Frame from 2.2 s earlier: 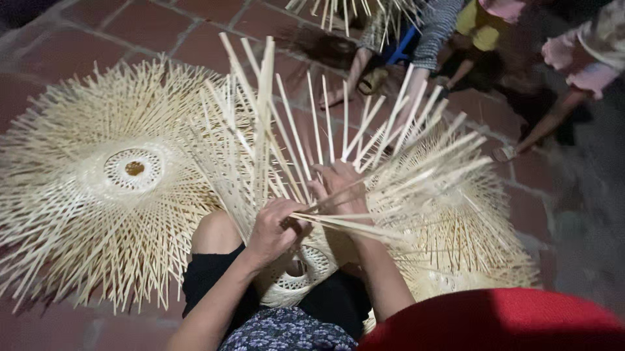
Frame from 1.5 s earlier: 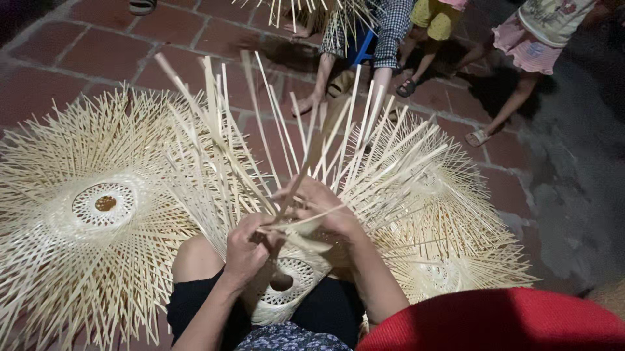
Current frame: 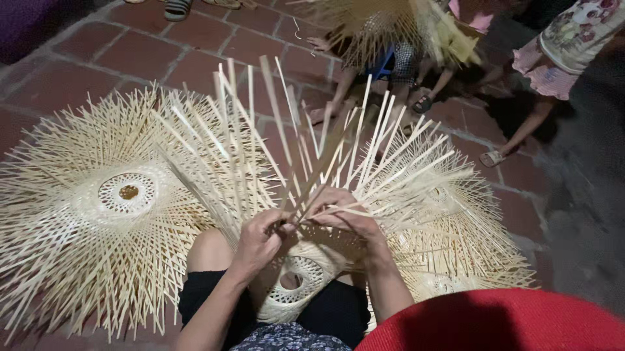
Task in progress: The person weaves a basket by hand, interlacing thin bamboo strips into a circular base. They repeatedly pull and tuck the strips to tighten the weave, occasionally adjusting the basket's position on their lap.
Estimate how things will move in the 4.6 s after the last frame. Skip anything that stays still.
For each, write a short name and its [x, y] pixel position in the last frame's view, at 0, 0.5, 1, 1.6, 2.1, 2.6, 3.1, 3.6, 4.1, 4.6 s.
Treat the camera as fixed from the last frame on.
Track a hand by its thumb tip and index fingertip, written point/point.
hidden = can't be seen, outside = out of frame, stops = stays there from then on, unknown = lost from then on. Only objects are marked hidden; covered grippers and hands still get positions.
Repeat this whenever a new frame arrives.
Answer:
partly woven bamboo basket: [301, 250] [304, 247] [294, 244] [300, 248] [289, 246] [297, 253] [298, 248] [297, 250] [292, 245] [287, 245]
left hand: [288, 225]/[292, 220] [291, 238]/[293, 228] [267, 218]/[259, 215] [299, 231]/[285, 211] [293, 234]/[289, 226] [285, 235]/[285, 229] [292, 236]/[288, 224] [287, 222]/[279, 213] [282, 226]/[284, 222] [271, 236]/[269, 229]
right hand: [318, 223]/[309, 216] [310, 192]/[311, 177] [305, 189]/[301, 189] [291, 185]/[296, 181] [283, 210]/[289, 199] [290, 207]/[291, 205] [282, 226]/[281, 209] [312, 230]/[305, 222] [291, 192]/[294, 179] [291, 210]/[283, 202]

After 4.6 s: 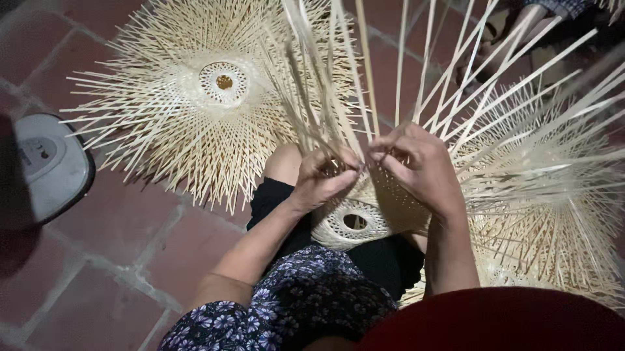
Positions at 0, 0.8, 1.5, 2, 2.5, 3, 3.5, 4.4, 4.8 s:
partly woven bamboo basket: [366, 190] [371, 184] [378, 185] [382, 152] [376, 154] [371, 193] [369, 202] [364, 211] [368, 205]
left hand: [353, 175]/[353, 167] [365, 163]/[360, 145] [312, 145]/[300, 133] [341, 99]/[338, 98] [381, 134]/[381, 131] [383, 162]/[389, 144] [383, 180]/[384, 168] [392, 195]/[395, 190] [399, 172]/[394, 163]
right hand: [382, 154]/[375, 143] [393, 145]/[393, 126] [392, 132]/[390, 122] [422, 99]/[420, 92] [447, 142]/[438, 143] [426, 167]/[428, 160] [421, 164]/[420, 155] [395, 177]/[401, 175] [425, 208]/[421, 198]

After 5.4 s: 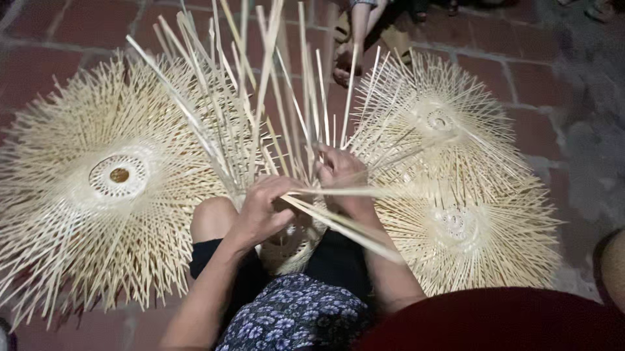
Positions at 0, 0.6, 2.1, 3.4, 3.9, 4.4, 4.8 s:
partly woven bamboo basket: [298, 214] [294, 223] [307, 212] [282, 218] [292, 216] stops
left hand: [292, 207]/[300, 192] [289, 205]/[303, 190] [302, 190]/[301, 174] [290, 186]/[295, 178] [278, 200]/[287, 179] [276, 196]/[274, 186] [271, 202]/[279, 192]
right hand: [319, 158]/[321, 139] [301, 182]/[302, 170] [330, 184]/[329, 176] [337, 204]/[325, 197] [308, 156]/[308, 148] [275, 182]/[275, 161] [274, 185]/[272, 161]

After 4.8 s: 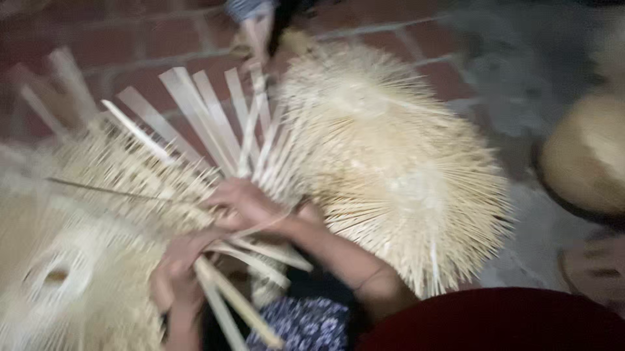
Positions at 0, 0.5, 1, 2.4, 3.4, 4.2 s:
partly woven bamboo basket: [239, 252] [222, 261] [227, 255] [217, 261] [221, 254] [205, 263]
left hand: [212, 253]/[216, 239] [212, 223]/[206, 216] [225, 243]/[217, 233] [214, 226]/[209, 216] [224, 238]/[197, 223] [200, 226]/[196, 220]
right hand: [213, 231]/[201, 208] [265, 221]/[249, 218] [218, 194]/[215, 179] [237, 230]/[230, 225] [217, 192]/[216, 185] [246, 226]/[225, 221]

